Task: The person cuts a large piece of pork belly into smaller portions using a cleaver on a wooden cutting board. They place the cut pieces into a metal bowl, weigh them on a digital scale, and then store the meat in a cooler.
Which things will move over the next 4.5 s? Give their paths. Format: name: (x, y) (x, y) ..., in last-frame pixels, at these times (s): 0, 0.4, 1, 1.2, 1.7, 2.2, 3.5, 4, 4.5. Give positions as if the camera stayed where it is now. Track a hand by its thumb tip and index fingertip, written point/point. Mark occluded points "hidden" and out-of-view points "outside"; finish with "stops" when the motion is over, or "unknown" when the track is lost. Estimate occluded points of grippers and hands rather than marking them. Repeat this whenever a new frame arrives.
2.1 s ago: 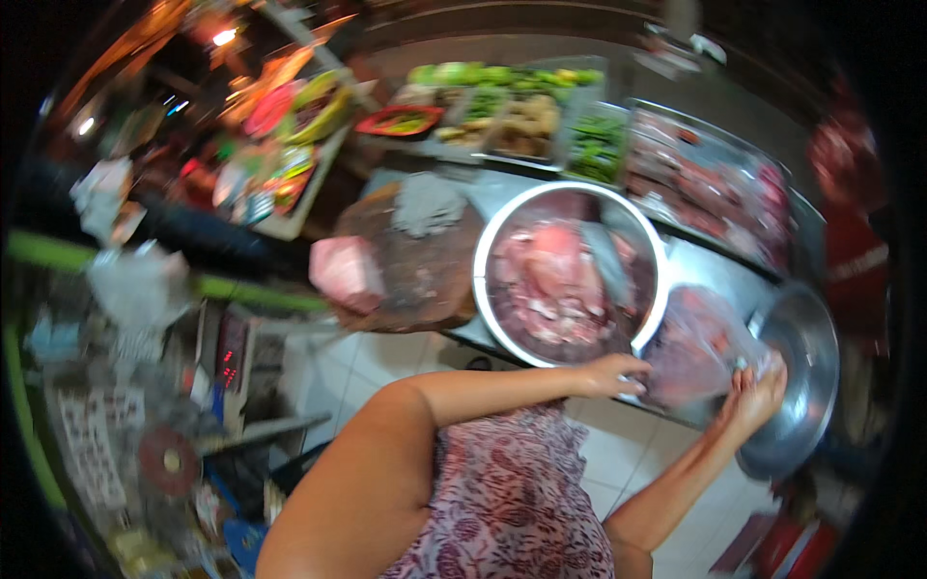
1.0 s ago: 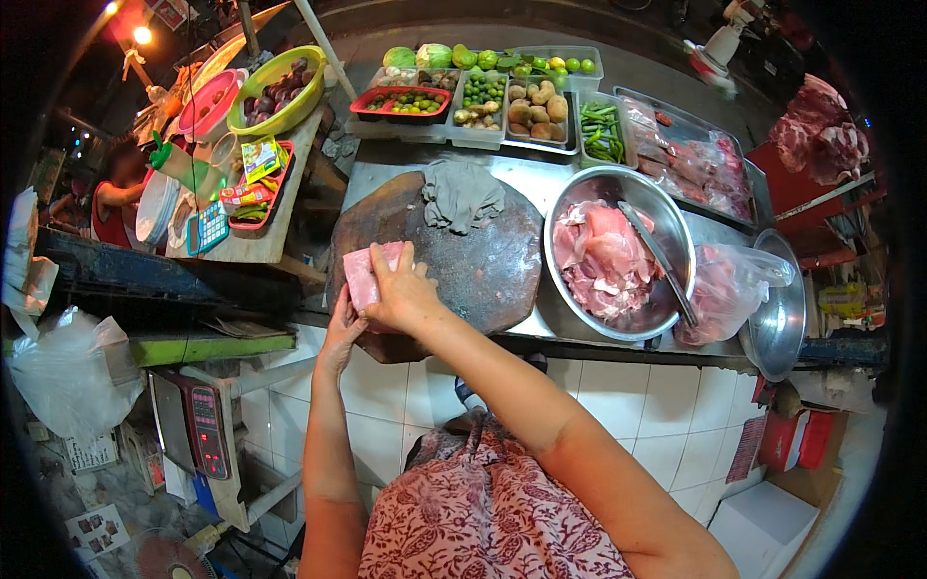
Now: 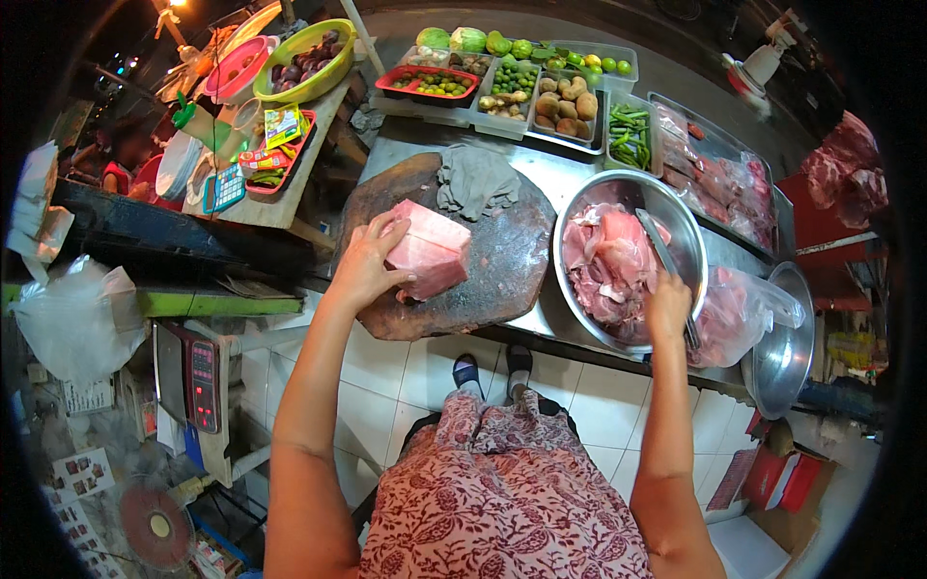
large chunk of pork: (429, 249) (437, 235) (438, 232) (442, 231) (436, 236) (444, 229) (441, 247) (445, 236) (447, 239)
metal cleaver: (662, 258) (661, 255) (666, 271) (587, 246) (466, 210) hidden (456, 222) (883, 241) (556, 21)
left hand: (407, 276)/(402, 215) (434, 256)/(400, 215) (440, 255)/(395, 223) (441, 261)/(407, 195) (441, 266)/(402, 198) (443, 264)/(409, 212) (440, 272)/(413, 224) stops
right hand: (652, 288)/(655, 279) (678, 314)/(687, 293) (669, 324)/(677, 325) (598, 319)/(602, 318) (499, 276)/(517, 279) (837, 201)/(720, 131) (478, 278)/(499, 279) (764, 199)/(633, 164) (541, 205)/(542, 192)

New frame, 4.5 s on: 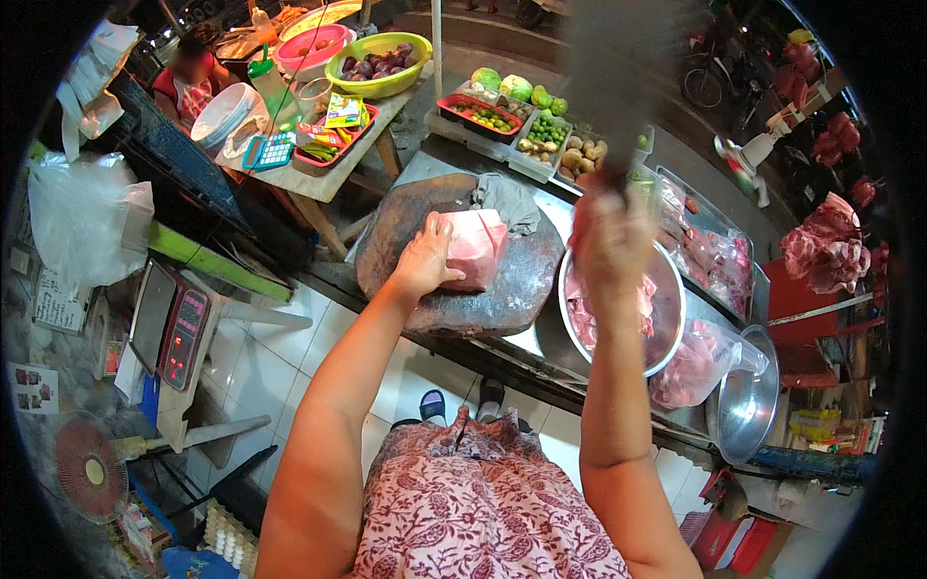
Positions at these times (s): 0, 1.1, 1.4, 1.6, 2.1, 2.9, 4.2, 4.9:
metal cleaver: (623, 94) (489, 224) (809, 153) (709, 147) (846, 186) (825, 264) (494, 236) (801, 265)
right hand: (589, 207)/(587, 203) (500, 279)/(518, 286) (704, 159)/(673, 156) (578, 238)/(572, 234) (748, 166)/(694, 160) (688, 209)/(642, 202) (506, 302)/(520, 306) (652, 215)/(618, 210)

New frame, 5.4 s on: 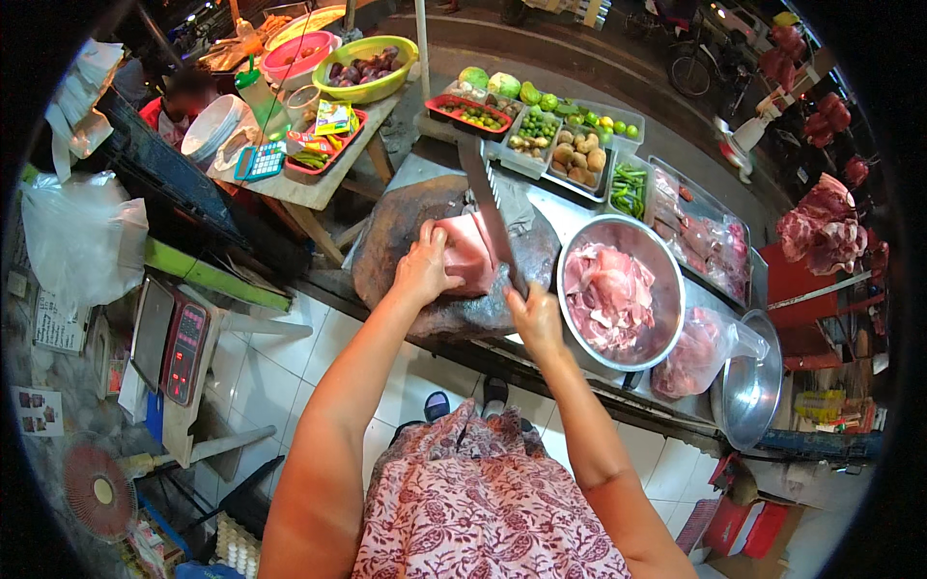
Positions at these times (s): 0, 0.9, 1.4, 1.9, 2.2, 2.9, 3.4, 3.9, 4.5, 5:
large chunk of pork: (463, 253) (466, 251) (464, 254) (471, 249) (483, 252) (473, 256) (544, 275) (544, 275) hidden hidden
metal cleaver: (490, 210) (557, 97) (488, 245) (521, 184) (589, 257) (660, 299) (689, 314) (689, 314) hidden hidden
large empty steel basin: (749, 382) (749, 382) (749, 382) (749, 382) (749, 382) (749, 382) (749, 382) (749, 382) (751, 377) (778, 373)
left hand: (458, 283)/(443, 233) (458, 283)/(443, 233) (456, 283)/(443, 232) (453, 281)/(439, 235) (449, 279)/(437, 233) (419, 274)/(417, 229) (527, 281)/(530, 265) (665, 408)/(663, 405) (716, 403)/(715, 402) (765, 447)/(766, 447)
right hand: (504, 286)/(518, 287) (562, 221)/(562, 227) (503, 304)/(516, 310) (524, 280)/(533, 280) (580, 322)/(593, 322) (616, 340)/(615, 340) (624, 439)/(626, 436) (541, 561)/(540, 561) (647, 560)/(646, 560) (570, 565)/(570, 565)

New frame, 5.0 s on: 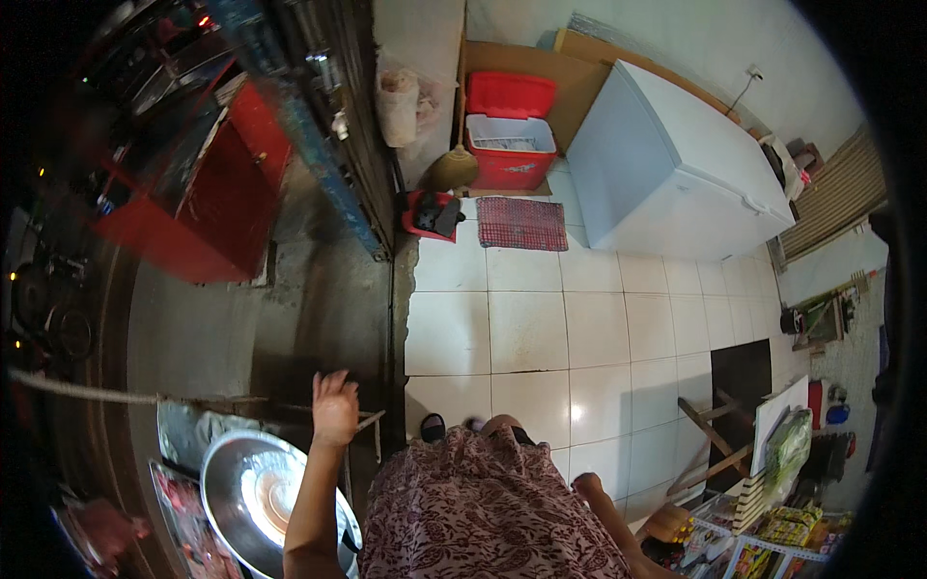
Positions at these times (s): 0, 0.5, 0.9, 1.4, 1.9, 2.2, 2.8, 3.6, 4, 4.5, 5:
white wire basket: (507, 143) (507, 143) (507, 143) (507, 143) (507, 143) (508, 155) (507, 161) (508, 119) (508, 114) (514, 122) (516, 122)
knotted plastic bag of meat: hidden (522, 148) (522, 148) (522, 148) (522, 148) (522, 148) (522, 153) (520, 118) (521, 122) stops
knotted plastic bag of meat: hidden (496, 147) (496, 147) (496, 147) (496, 147) (496, 147) (497, 154) (497, 120) (498, 128) (504, 134) (507, 127)
left hand: (352, 393)/(352, 385) (401, 320)/(393, 318) (402, 338)/(390, 342) (476, 173)/(473, 183) (476, 172)/(469, 178) (472, 165)/(466, 171) (464, 169)/(461, 181) (469, 140)/(472, 150) (469, 135)/(476, 146) (472, 151)/(480, 161) (472, 145)/(478, 155)
right hand: (574, 495)/(576, 489) (570, 406)/(570, 408) (614, 267)/(614, 267) (598, 195)/(600, 196) (541, 168)/(549, 174) (537, 165)/(539, 172) (530, 156)/(536, 164) (543, 144)/(543, 148) (542, 146)/(543, 150) (540, 144)/(542, 150) (535, 139)/(540, 148)

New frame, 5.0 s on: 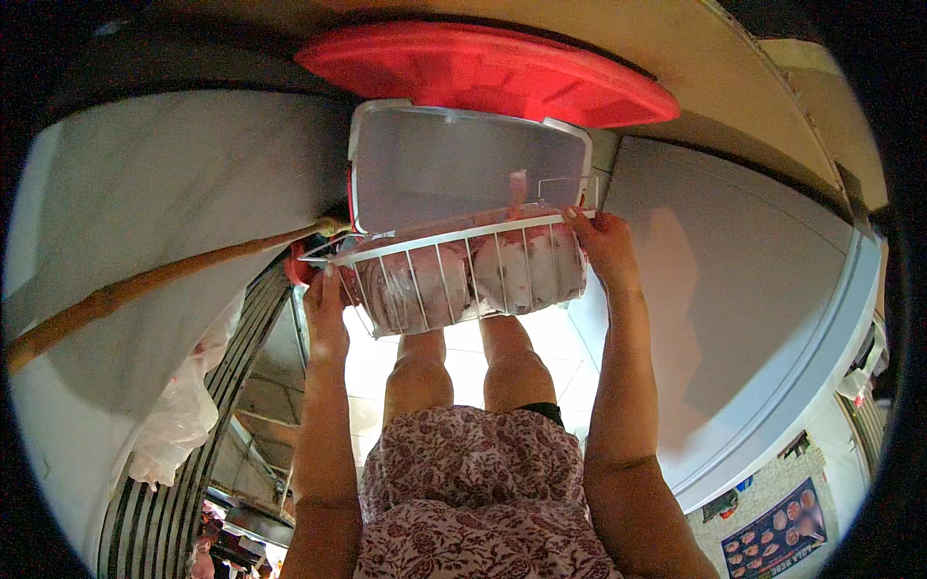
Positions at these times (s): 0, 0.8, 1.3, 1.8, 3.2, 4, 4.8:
white wire basket: (461, 268) (427, 312) (440, 274) (452, 232) (458, 253) (477, 290) (400, 367)
red cooler lid: (488, 72) (488, 72) (465, 179) outside stops
knotted plastic bag of meat: (524, 263) (512, 261) (505, 259) (517, 215) (515, 252) (523, 280) (391, 422)
knotted plastic bag of meat: (413, 284) (397, 310) (404, 263) (407, 237) (413, 270) (438, 295) (345, 464)
left hand: (319, 265)/(346, 271) (398, 327)/(377, 317) (391, 296)/(380, 301) (402, 257)/(380, 264) (308, 233)/(348, 240) (381, 295)/(388, 293) (343, 412)/(348, 400)
right hand: (568, 208)/(571, 222) (588, 218)/(590, 217) (580, 173)/(580, 177) (547, 142)/(558, 162) (557, 183)/(566, 207) (574, 270)/(569, 287) (545, 159)/(556, 148)

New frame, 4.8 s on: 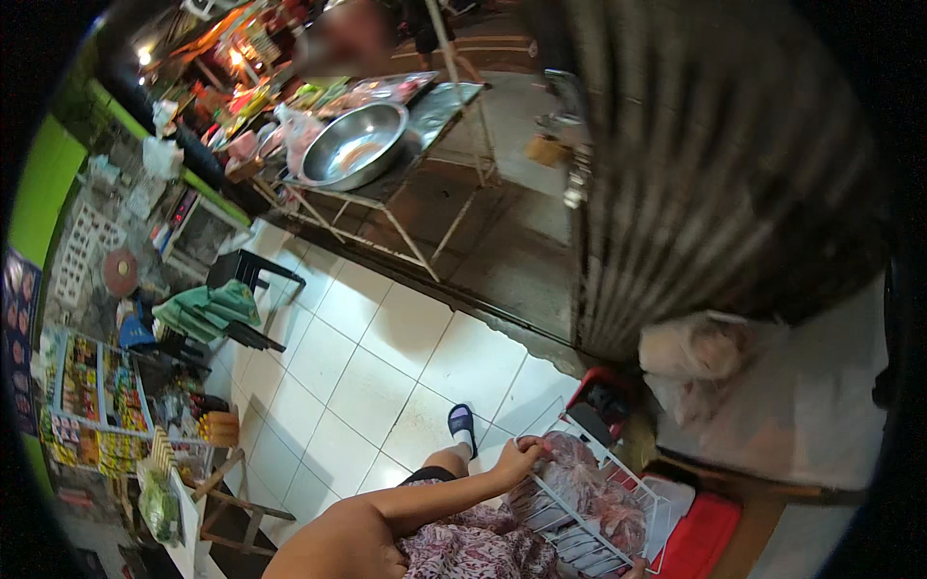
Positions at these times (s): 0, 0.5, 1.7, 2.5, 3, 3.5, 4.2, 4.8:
white wire basket: (587, 504) (398, 333) (317, 151) (333, 156) (332, 157) (328, 155) (324, 151) (337, 175)
knotted plastic bag of meat: (611, 527) (418, 322) (323, 124) (337, 136) (341, 135) (334, 133) (343, 141) (344, 145)
knotted plastic bag of meat: (562, 478) (332, 316) (277, 132) (299, 137) (301, 138) (297, 135) (292, 132) (311, 167)
left hand: (543, 443)/(549, 448) (311, 317)/(314, 312) (261, 136)/(262, 138) (277, 149)/(281, 144) (279, 157)/(282, 151) (278, 159)/(282, 152) (266, 149)/(264, 136) (345, 126)/(348, 127)
right hand: (640, 555)/(638, 557) (486, 335)/(483, 342) (373, 122)/(369, 128) (378, 159)/(377, 160) (374, 155)/(391, 150) (369, 146)/(370, 133) (339, 145)/(355, 140) (341, 147)/(352, 141)

